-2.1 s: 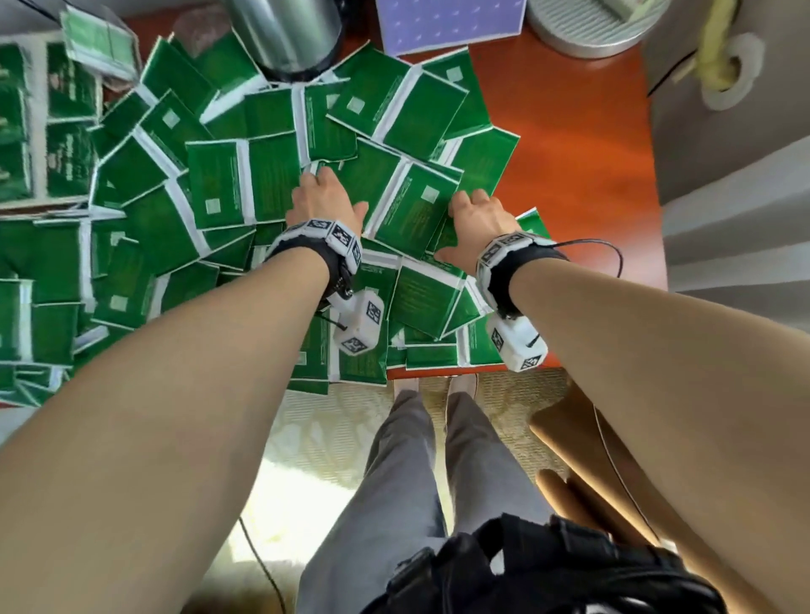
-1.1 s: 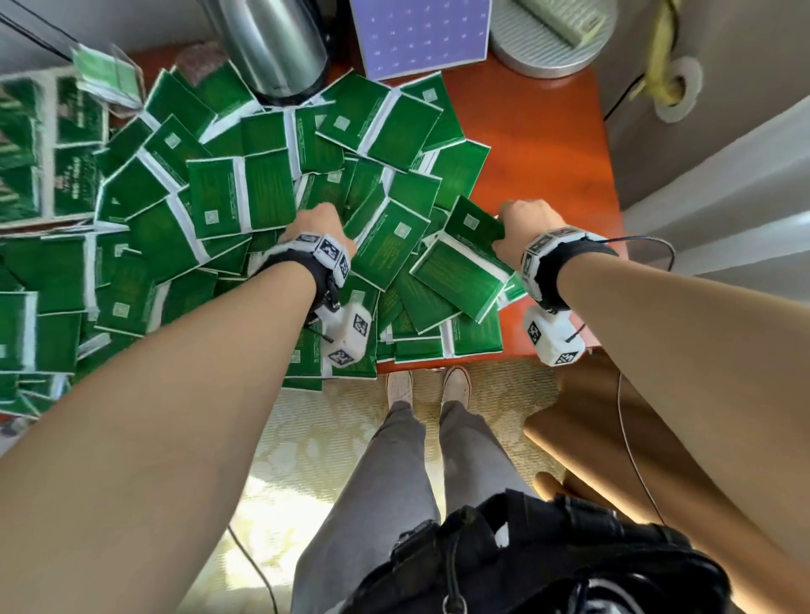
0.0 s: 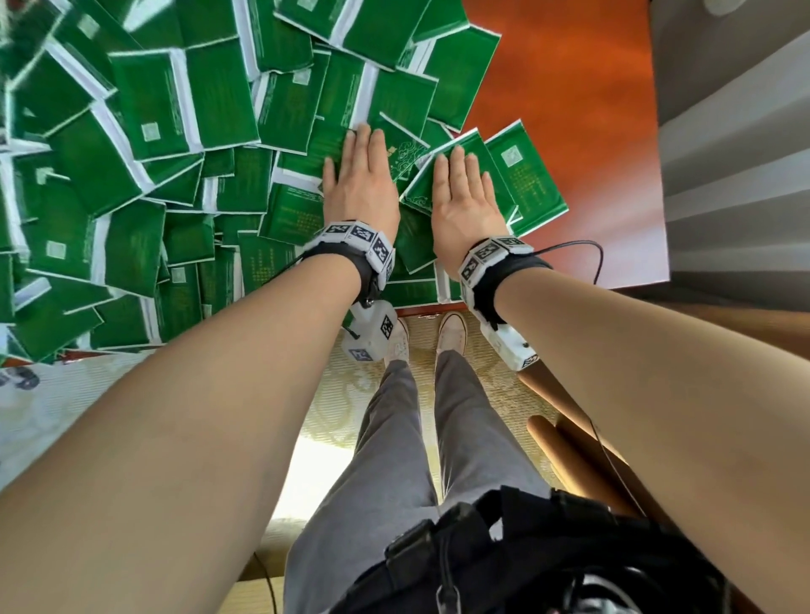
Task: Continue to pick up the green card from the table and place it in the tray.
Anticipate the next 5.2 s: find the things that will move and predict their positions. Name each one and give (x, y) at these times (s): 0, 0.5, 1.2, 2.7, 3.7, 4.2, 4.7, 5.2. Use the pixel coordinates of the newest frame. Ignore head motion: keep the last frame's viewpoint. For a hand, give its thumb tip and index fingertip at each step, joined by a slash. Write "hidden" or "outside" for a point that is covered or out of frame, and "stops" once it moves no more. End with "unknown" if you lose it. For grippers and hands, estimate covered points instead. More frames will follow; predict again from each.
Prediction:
green folding card: (370, 152) outside hidden outside outside outside stops
green folding card: (458, 177) (471, 11) hidden outside outside stops
left hand: (378, 178)/(373, 126) (261, 22)/outside unknown
right hand: (454, 214)/(447, 156) (505, 57)/outside unknown

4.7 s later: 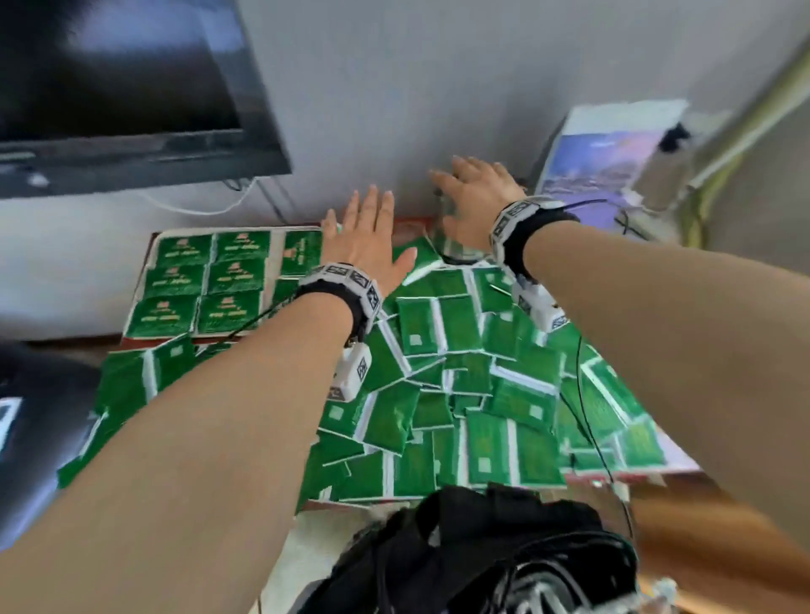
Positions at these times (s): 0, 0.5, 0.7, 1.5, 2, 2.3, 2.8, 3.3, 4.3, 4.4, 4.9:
green folding card: hidden hidden hidden (575, 357) (569, 358) (569, 357) (610, 341) (590, 349) (582, 211) (528, 197) (122, 219)
green folding card: (608, 393) (608, 393) (608, 393) (608, 393) (603, 391) (599, 390) (673, 361) (664, 368) (683, 216) (651, 198) (340, 199)
left hand: (412, 246)/(385, 192) (578, 350)/(574, 287) (616, 353)/(613, 295) (562, 348)/(587, 350) (557, 361)/(572, 351) (562, 363)/(570, 348) (628, 318)/(620, 305) (567, 368)/(607, 339) (573, 219)/(595, 171) (523, 213)/(545, 149) (131, 239)/(138, 121)
right hand: (445, 223)/(434, 173) (675, 358)/(684, 296) (707, 367)/(714, 309) (604, 392)/(635, 370) (599, 398)/(634, 372) (624, 373)/(632, 375) (699, 350)/(694, 341) (637, 395)/(652, 347) (681, 234)/(668, 186) (658, 213)/(639, 159) (378, 223)/(325, 126)

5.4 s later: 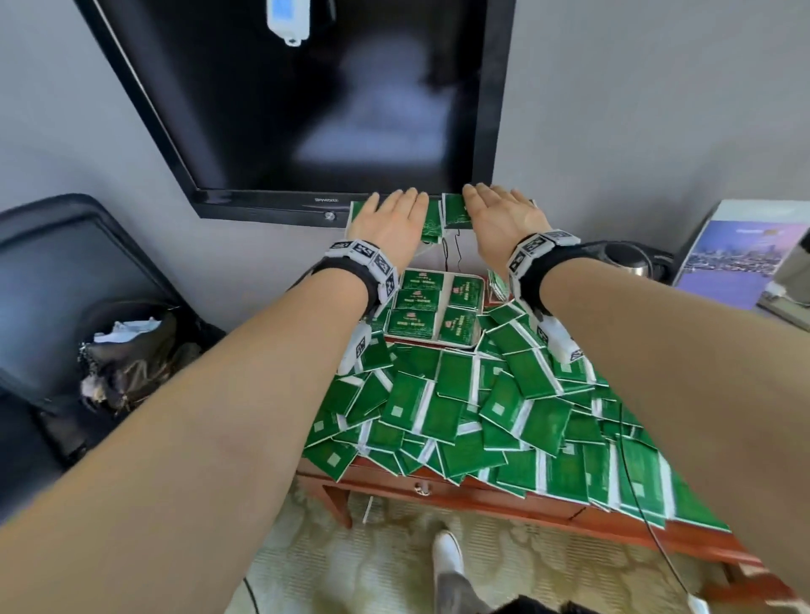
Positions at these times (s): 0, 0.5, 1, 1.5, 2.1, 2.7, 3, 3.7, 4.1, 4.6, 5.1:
green folding card: (399, 219) (371, 229) (372, 275) (380, 275) (381, 279) (388, 277) stops
green folding card: (476, 210) (436, 232) (427, 279) stops
left hand: (398, 232)/(418, 188) (365, 239)/(384, 210) (367, 284)/(384, 263) (373, 282)/(391, 261) (388, 294)/(394, 268) (396, 291)/(403, 263) (443, 286)/(451, 256) (706, 367)/(727, 323) (784, 397)/(806, 362) (779, 428)/(804, 411) (740, 489)/(759, 473)
right hand: (490, 222)/(474, 181) (453, 238)/(433, 219) (440, 282)/(427, 266) (428, 280)/(421, 265) (414, 290)/(416, 270) (419, 289)/(419, 267) (456, 283)/(460, 259) outside outside outside (786, 504)/outside

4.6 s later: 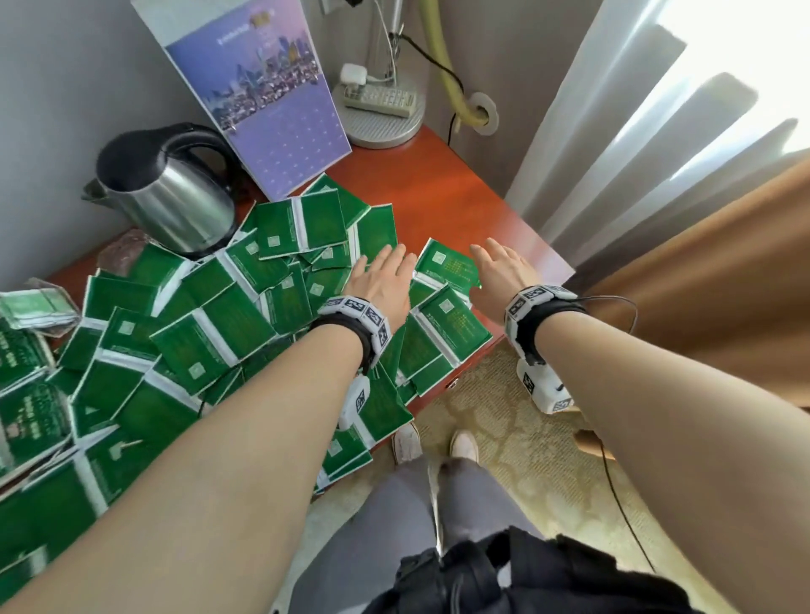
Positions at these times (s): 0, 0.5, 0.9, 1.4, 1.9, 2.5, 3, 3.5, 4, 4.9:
green folding card: hidden (413, 345) (415, 350) (415, 335) (429, 283) (420, 306) (419, 300) (448, 210) (212, 94) hidden
green folding card: (439, 335) (439, 335) (438, 329) (450, 311) (479, 257) (481, 264) (481, 264) (523, 188) (369, 23) hidden
left hand: (399, 290)/(411, 250) (412, 355)/(420, 322) (413, 353)/(417, 323) (428, 322)/(420, 304) (437, 256)/(419, 241) (412, 330)/(437, 279) (416, 308)/(437, 275) (433, 230)/(459, 177) (225, 101)/outside unknown
right hand: (479, 286)/(475, 244) (446, 336)/(465, 303) (445, 334)/(466, 296) (482, 297)/(476, 285) (504, 237)/(493, 225) (476, 298)/(471, 249) (473, 276)/(473, 247) (536, 203)/(522, 159) (408, 39)/outside unknown

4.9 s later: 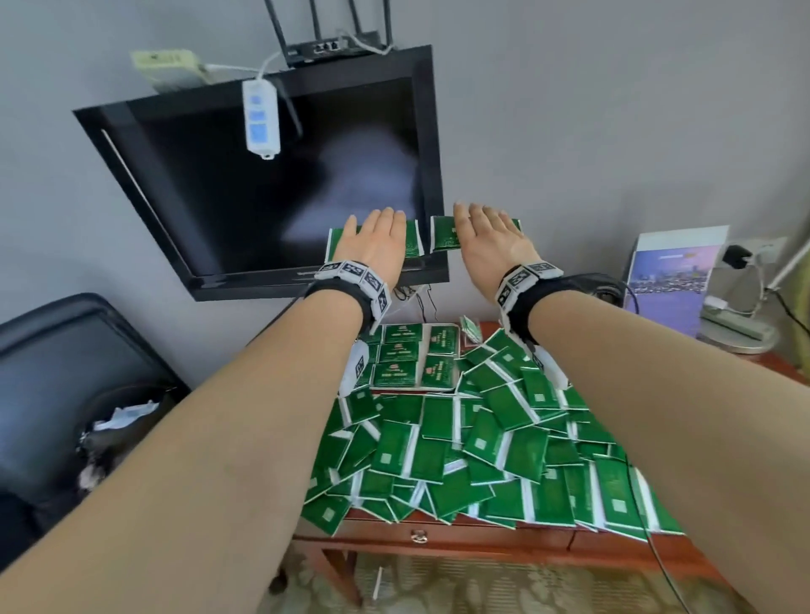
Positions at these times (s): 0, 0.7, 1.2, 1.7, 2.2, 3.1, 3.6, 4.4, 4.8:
green folding card: (377, 241) (348, 280) (348, 341) (356, 353) (361, 355) (359, 353) (359, 353) hidden hidden
green folding card: (468, 233) (406, 273) (399, 329) (401, 350) stops
left hand: (380, 256)/(396, 206) (349, 289)/(363, 263) (347, 349)/(361, 326) (353, 360)/(371, 337) (364, 364)/(381, 339) (407, 342)/(405, 317) (544, 355)/(538, 315) (770, 347)/(751, 308) (763, 398)/(739, 366)
right hand: (481, 241)/(468, 199) (412, 278)/(403, 254) (407, 329)/(398, 315) (404, 349)/(398, 338) (404, 355)/(394, 340) (421, 353)/(424, 331) (573, 367)/(581, 331) outside outside

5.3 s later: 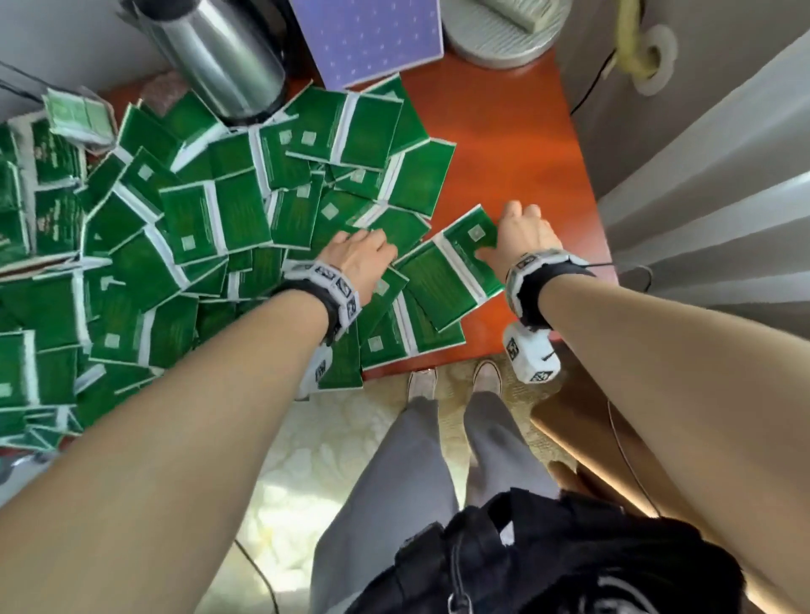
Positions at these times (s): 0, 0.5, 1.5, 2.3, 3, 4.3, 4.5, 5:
green folding card: (381, 296) (379, 293) (442, 279) (459, 255) (474, 259) hidden hidden hidden
green folding card: (453, 266) (456, 264) (512, 260) (521, 251) (550, 262) hidden hidden hidden
left hand: (365, 287)/(386, 257) (371, 299)/(380, 268) (444, 271)/(442, 223) (454, 295)/(459, 225) (447, 271)/(487, 225) unknown
right hand: (480, 253)/(507, 223) (472, 264)/(500, 250) (531, 238)/(535, 211) (509, 295)/(510, 219) (539, 271)/(525, 229) unknown

